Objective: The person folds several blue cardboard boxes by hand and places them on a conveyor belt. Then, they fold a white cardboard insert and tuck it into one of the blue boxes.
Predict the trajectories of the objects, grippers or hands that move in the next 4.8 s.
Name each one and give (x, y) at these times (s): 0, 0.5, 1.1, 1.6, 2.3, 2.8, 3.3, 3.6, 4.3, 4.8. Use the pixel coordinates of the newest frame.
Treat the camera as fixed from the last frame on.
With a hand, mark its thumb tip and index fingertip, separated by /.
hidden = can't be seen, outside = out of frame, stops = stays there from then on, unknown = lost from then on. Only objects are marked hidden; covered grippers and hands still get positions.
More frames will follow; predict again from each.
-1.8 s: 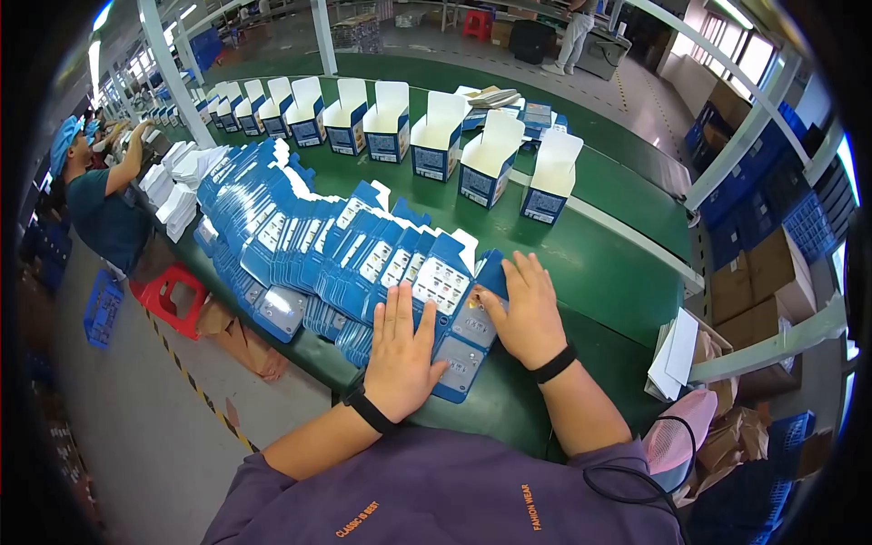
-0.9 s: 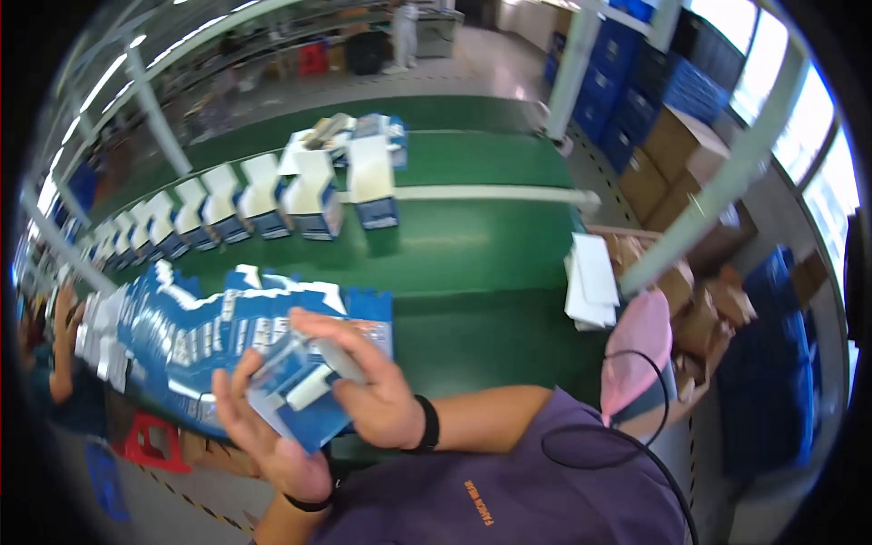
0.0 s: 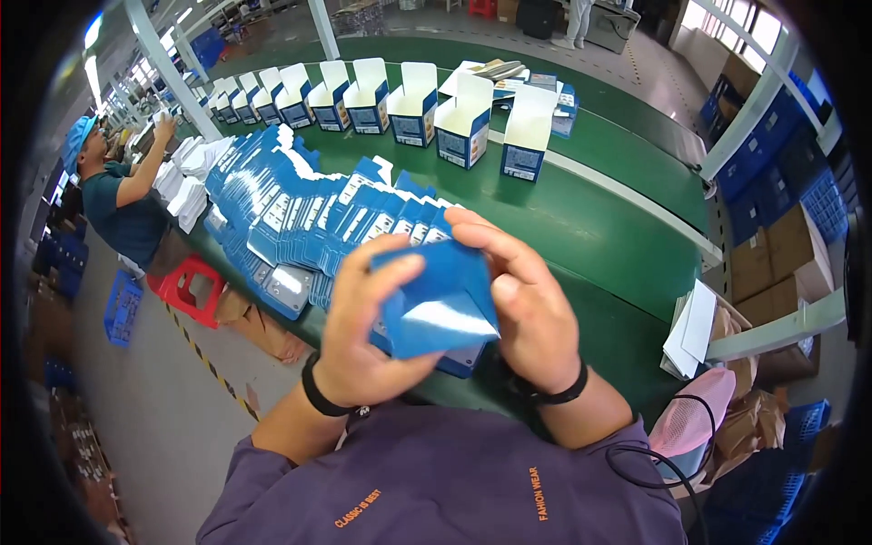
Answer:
blue cardboard box: (439, 302) (577, 171) (442, 114) stops
blue cardboard box: hidden (465, 292) (465, 292) (455, 299) (418, 269) (356, 290) (369, 308) (376, 315) (538, 160) (532, 137)
left hand: (433, 332)/(416, 258) (414, 310)/(409, 269) (451, 335)/(451, 285) (454, 336)/(438, 268) (471, 309)/(409, 227) (401, 323)/(373, 220) (410, 308)/(398, 251) (443, 316)/(427, 284) (419, 304)/(410, 257) (452, 336)/(448, 274)
right hand: (482, 287)/(479, 228) (613, 184)/(604, 188) (586, 197)/(585, 197) (484, 276)/(501, 242) (464, 286)/(489, 217) (444, 349)/(479, 220) (466, 305)/(449, 248) (470, 300)/(457, 288) (587, 182)/(583, 195) (552, 202)/(562, 189)

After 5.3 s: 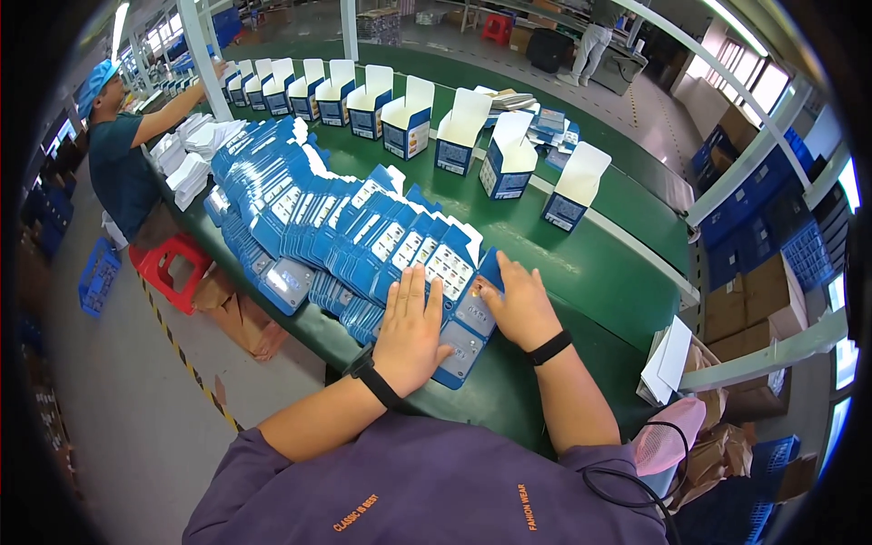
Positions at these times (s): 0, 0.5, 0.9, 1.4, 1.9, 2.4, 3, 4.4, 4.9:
blue cardboard box: (461, 311) (461, 312) (466, 306) (468, 269) (469, 313) (464, 318) (558, 224) (574, 192) (574, 192)
blue cardboard box: hidden hidden hidden hidden hidden hidden (468, 306) (473, 321) (462, 346)
left hand: (447, 347)/(439, 281) (446, 347)/(437, 280) (446, 345)/(436, 277) (452, 318)/(429, 245) (436, 333)/(416, 254) (459, 341)/(454, 297) (398, 290)/(415, 272) (460, 338)/(438, 259) (439, 370)/(437, 299)
right hand: (485, 290)/(501, 254) (487, 292)/(504, 253) (501, 282)/(518, 250) (481, 320)/(523, 232) (478, 327)/(506, 245) (482, 324)/(477, 319) (575, 240)/(567, 245) (498, 284)/(513, 271) (489, 309)/(502, 300)

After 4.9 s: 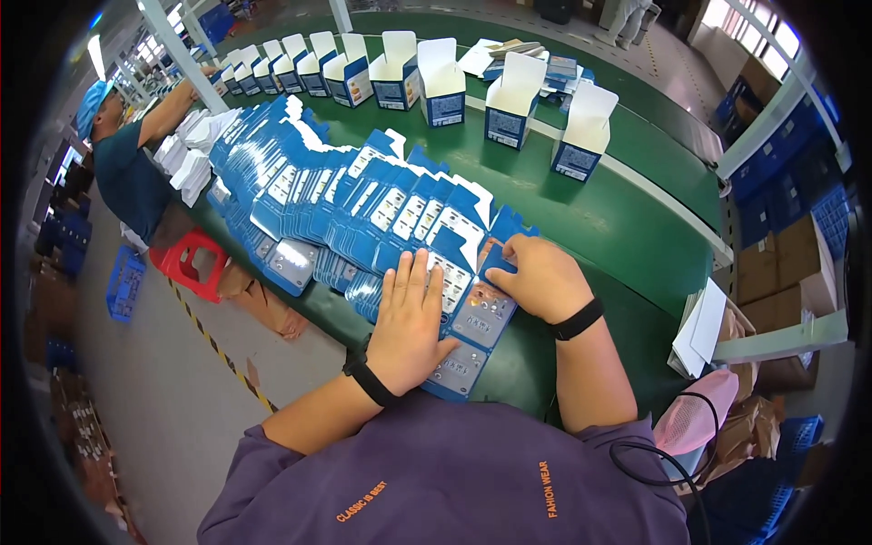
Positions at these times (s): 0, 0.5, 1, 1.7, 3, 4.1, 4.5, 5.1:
blue cardboard box: (470, 316) (448, 344) (438, 312) (415, 324) (560, 230) (511, 108) stops
blue cardboard box: hidden hidden hidden hidden (465, 305) (474, 261) (390, 300) (365, 333)
left hand: (449, 342)/(439, 267) (487, 379)/(467, 279) (438, 315)/(407, 214) (440, 316)/(438, 282) (408, 258)/(420, 220) (491, 324)/(444, 229) (457, 339)/(419, 215) (426, 302)/(413, 249)
right hand: (498, 274)/(513, 263) (466, 335)/(496, 312) (469, 371)/(513, 209) (492, 316)/(488, 305) (554, 219)/(555, 194) (474, 291)/(508, 257) (482, 362)/(516, 209) (496, 306)/(481, 245)

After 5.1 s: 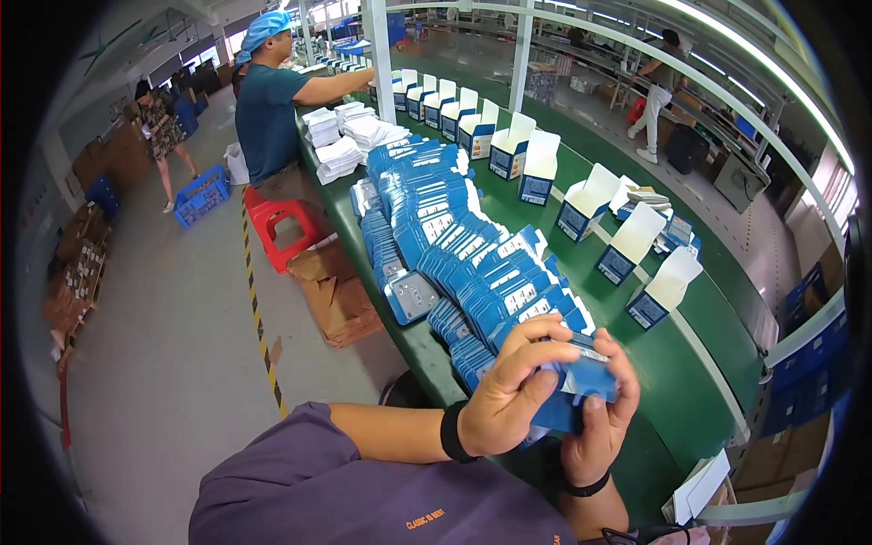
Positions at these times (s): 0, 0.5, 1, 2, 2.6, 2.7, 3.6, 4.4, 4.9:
blue cardboard box: (572, 386) (617, 370) (548, 400) (694, 326) (687, 306) stops
blue cardboard box: hidden hidden hidden (576, 374) (572, 378) (573, 379) (612, 373) (578, 398) (577, 383)
left hand: (553, 382)/(565, 345) (561, 417)/(592, 354) (563, 389)/(592, 370) (533, 408)/(555, 364) (532, 412)/(558, 358) (546, 408)/(563, 342) (575, 425)/(598, 341) (548, 397)/(568, 367) (559, 403)/(576, 335)
right hand: (595, 402)/(602, 359) (605, 381)/(614, 353) (585, 400)/(610, 362) (691, 343)/(696, 344) (609, 377)/(626, 361) (620, 372)/(634, 363) (586, 439)/(658, 349) (584, 407)/(587, 392) (623, 406)/(643, 363)

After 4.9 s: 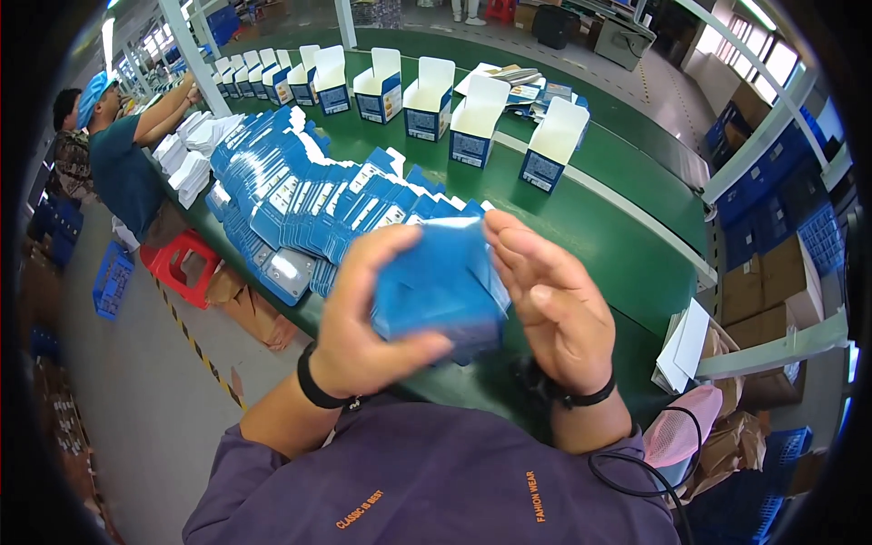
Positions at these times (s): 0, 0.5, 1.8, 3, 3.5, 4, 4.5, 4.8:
blue cardboard box: (439, 289) (603, 179) (555, 149) stops
blue cardboard box: hidden (483, 288) (452, 278) (377, 344) (439, 313) (602, 178) (552, 157) (552, 157)
left hand: (434, 319)/(413, 235) (451, 330)/(436, 269) (474, 337)/(464, 256) (443, 329)/(448, 312) (373, 242)/(429, 244) (458, 333)/(462, 277) (471, 320)/(470, 265) (480, 295)/(474, 256)
right hand: (521, 293)/(520, 233) (609, 191)/(610, 193) (511, 329)/(581, 209) (474, 313)/(479, 309) (483, 308)/(465, 268) (615, 191)/(624, 189) (530, 264)/(538, 237) (551, 254)/(561, 230)

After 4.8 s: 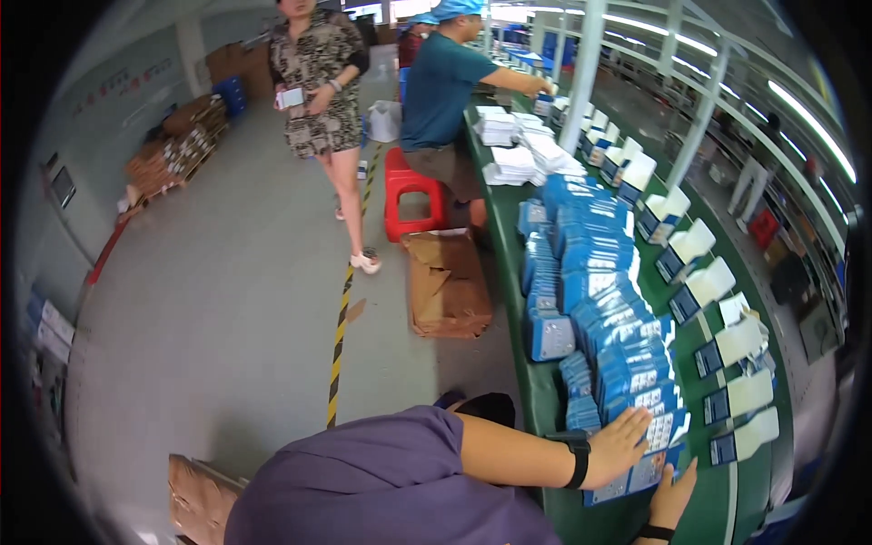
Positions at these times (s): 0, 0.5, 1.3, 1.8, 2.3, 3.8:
blue cardboard box: (640, 461) (645, 461) (699, 462) (701, 470) (707, 471) (759, 438)
left hand: (620, 461)/(643, 434) (628, 467)/(644, 444) (646, 512)/(692, 437) (661, 470)/(689, 424) (659, 485)/(690, 462) (595, 479)/(641, 445)
right hand: (671, 472)/(689, 462) (673, 473)/(691, 469) (667, 503)/(724, 455) (688, 488)/(721, 454) (669, 483)/(681, 480) (705, 451)/(717, 452)

